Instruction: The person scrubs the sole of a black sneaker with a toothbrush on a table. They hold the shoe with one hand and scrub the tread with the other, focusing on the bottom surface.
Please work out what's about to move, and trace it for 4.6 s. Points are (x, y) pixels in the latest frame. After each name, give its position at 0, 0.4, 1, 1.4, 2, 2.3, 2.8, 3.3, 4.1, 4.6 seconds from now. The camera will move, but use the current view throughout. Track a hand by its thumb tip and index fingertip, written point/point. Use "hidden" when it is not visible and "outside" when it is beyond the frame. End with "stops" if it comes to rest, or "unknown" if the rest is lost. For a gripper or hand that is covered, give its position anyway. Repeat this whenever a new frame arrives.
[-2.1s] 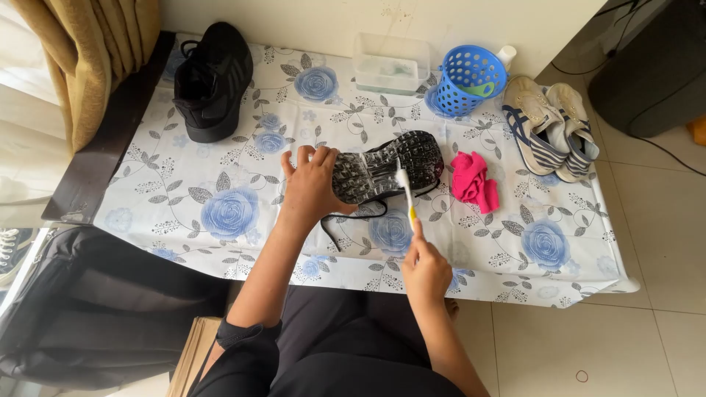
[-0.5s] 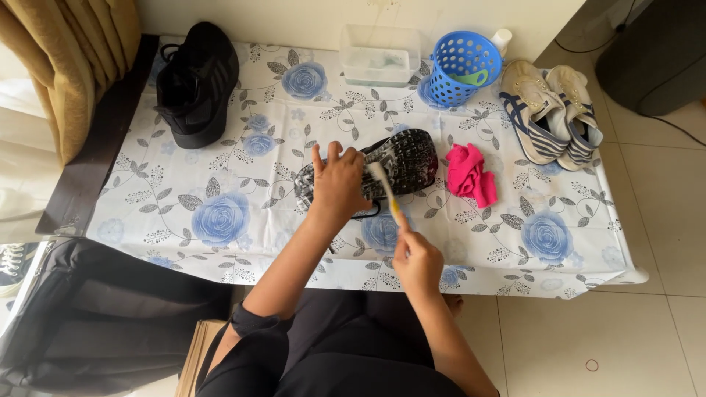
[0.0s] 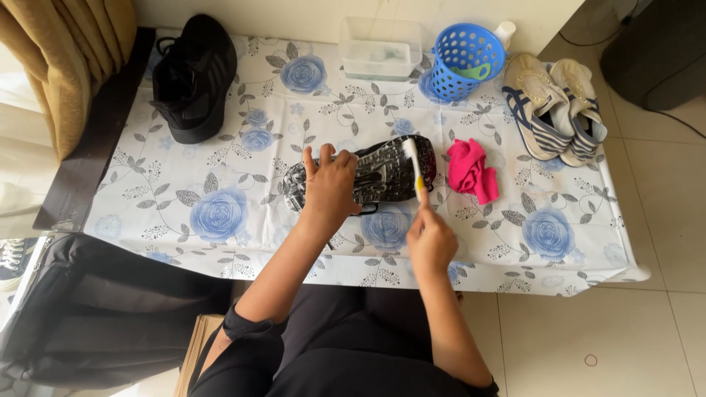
white and yellow toothbrush: (419, 180) (413, 177) (399, 210) (395, 214) (390, 211) (389, 208) (388, 202) (370, 217) (413, 193) (408, 174)
left hand: (357, 212)/(351, 162) (355, 210)/(348, 162) (346, 222)/(323, 160) (347, 219)/(324, 158) (348, 217)/(327, 163) (346, 217)/(326, 161) stops
right hand: (423, 212)/(417, 204) (417, 208)/(411, 193) (408, 240)/(405, 224) (405, 251)/(401, 230) (397, 251)/(395, 224) (396, 244)/(394, 218) (394, 239)/(393, 213) (380, 254)/(372, 237) (434, 210)/(424, 193) (429, 176)/(425, 175)

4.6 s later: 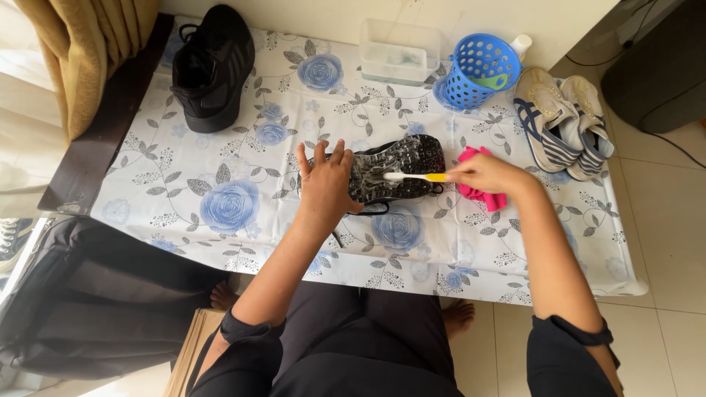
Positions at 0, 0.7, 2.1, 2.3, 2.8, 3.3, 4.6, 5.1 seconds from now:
white and yellow toothbrush: (428, 176) (424, 177) (409, 196) (404, 204) (385, 204) (401, 208) (409, 195) (406, 197)
right hand: (449, 179)/(444, 179) (444, 179)/(442, 181) (429, 200)/(425, 195) (421, 221)/(412, 210) (397, 233)/(392, 211) (414, 241)/(403, 228) (416, 227)/(408, 210) (411, 229)/(406, 217)

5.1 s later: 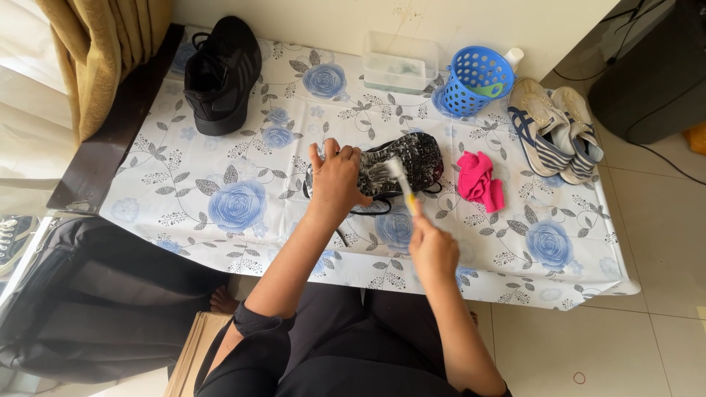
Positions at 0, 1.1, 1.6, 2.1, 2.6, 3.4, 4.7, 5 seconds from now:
white and yellow toothbrush: (408, 196) (413, 193) (383, 190) (405, 186) (418, 182) (389, 182) (391, 223) (392, 222)
right hand: (414, 226)/(409, 216) (420, 223)/(419, 199) (396, 221)/(392, 198) (410, 215)/(404, 198) (426, 211)/(421, 195) (403, 210)/(396, 195) (399, 255)/(395, 233) (400, 255)/(393, 235)

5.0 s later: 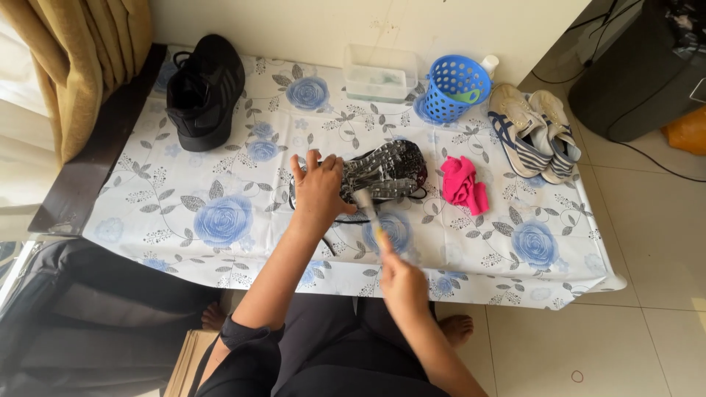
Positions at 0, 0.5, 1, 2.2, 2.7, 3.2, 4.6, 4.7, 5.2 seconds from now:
white and yellow toothbrush: (377, 228) (382, 206) (363, 221) (365, 212) (369, 230) (352, 219) (363, 184) (329, 193) (342, 190)
left hand: (354, 215)/(339, 165) (322, 225)/(304, 167) (329, 221)/(307, 162) (330, 222)/(310, 166) (332, 224)/(312, 169) (331, 221)/(309, 167) (325, 222)/(300, 167) (326, 222)/(299, 169) (315, 223)/(288, 177)
right hand: (387, 261)/(379, 242) (391, 239)/(388, 217) (373, 253)/(370, 229) (377, 246)/(373, 217) (379, 264)/(377, 238) (366, 251)/(360, 223) (369, 206)/(367, 196) (342, 223)/(338, 210) (354, 220)/(352, 194)

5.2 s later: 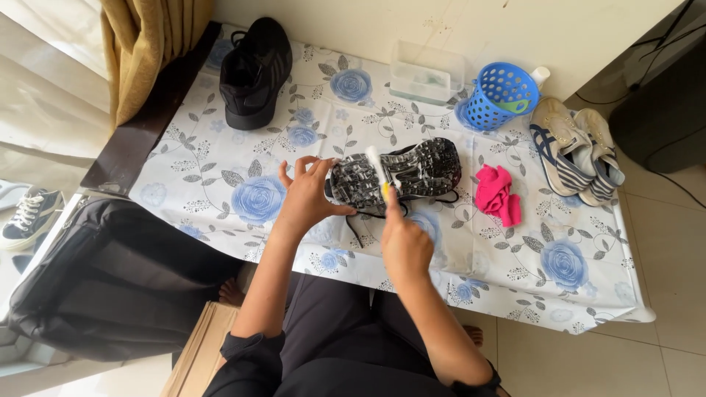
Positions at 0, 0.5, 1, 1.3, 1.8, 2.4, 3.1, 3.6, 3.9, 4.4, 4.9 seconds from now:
white and yellow toothbrush: (384, 185) (380, 204) (421, 177) (402, 157) (389, 160) (396, 162) (418, 172) (382, 195) (391, 203) (408, 198) (399, 170)
right hand: (392, 216)/(394, 190) (387, 234)/(383, 211) (436, 199)/(426, 186) (426, 167)/(412, 156) (414, 169)/(400, 163) (421, 166)/(408, 161) (440, 179)/(431, 176) (410, 197)/(393, 194) (416, 206)/(402, 202) (437, 205)/(423, 205) (425, 180)/(415, 179)

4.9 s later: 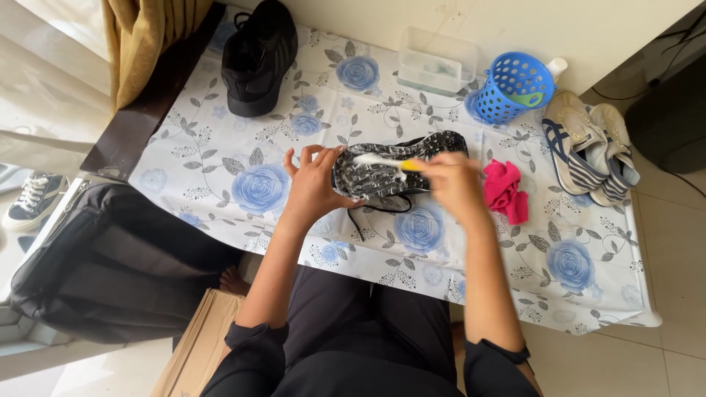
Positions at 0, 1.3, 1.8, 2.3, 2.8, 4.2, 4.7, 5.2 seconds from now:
white and yellow toothbrush: (403, 164) (402, 178) (411, 220) (458, 211) (421, 203) (467, 189) (441, 193) (473, 199)
left hand: (361, 205)/(341, 151) (371, 206)/(356, 145) (369, 207)/(356, 146) (377, 209)/(356, 147) (379, 211)/(358, 151) (388, 208)/(382, 157) (392, 207)/(391, 158) (400, 206)/(390, 156)
right hand: (430, 175)/(419, 174) (423, 201)/(413, 196) (419, 253)/(416, 228) (454, 246)/(452, 234) (426, 235)/(422, 211) (469, 216)/(471, 196) (443, 222)/(442, 198) (466, 227)/(475, 205)

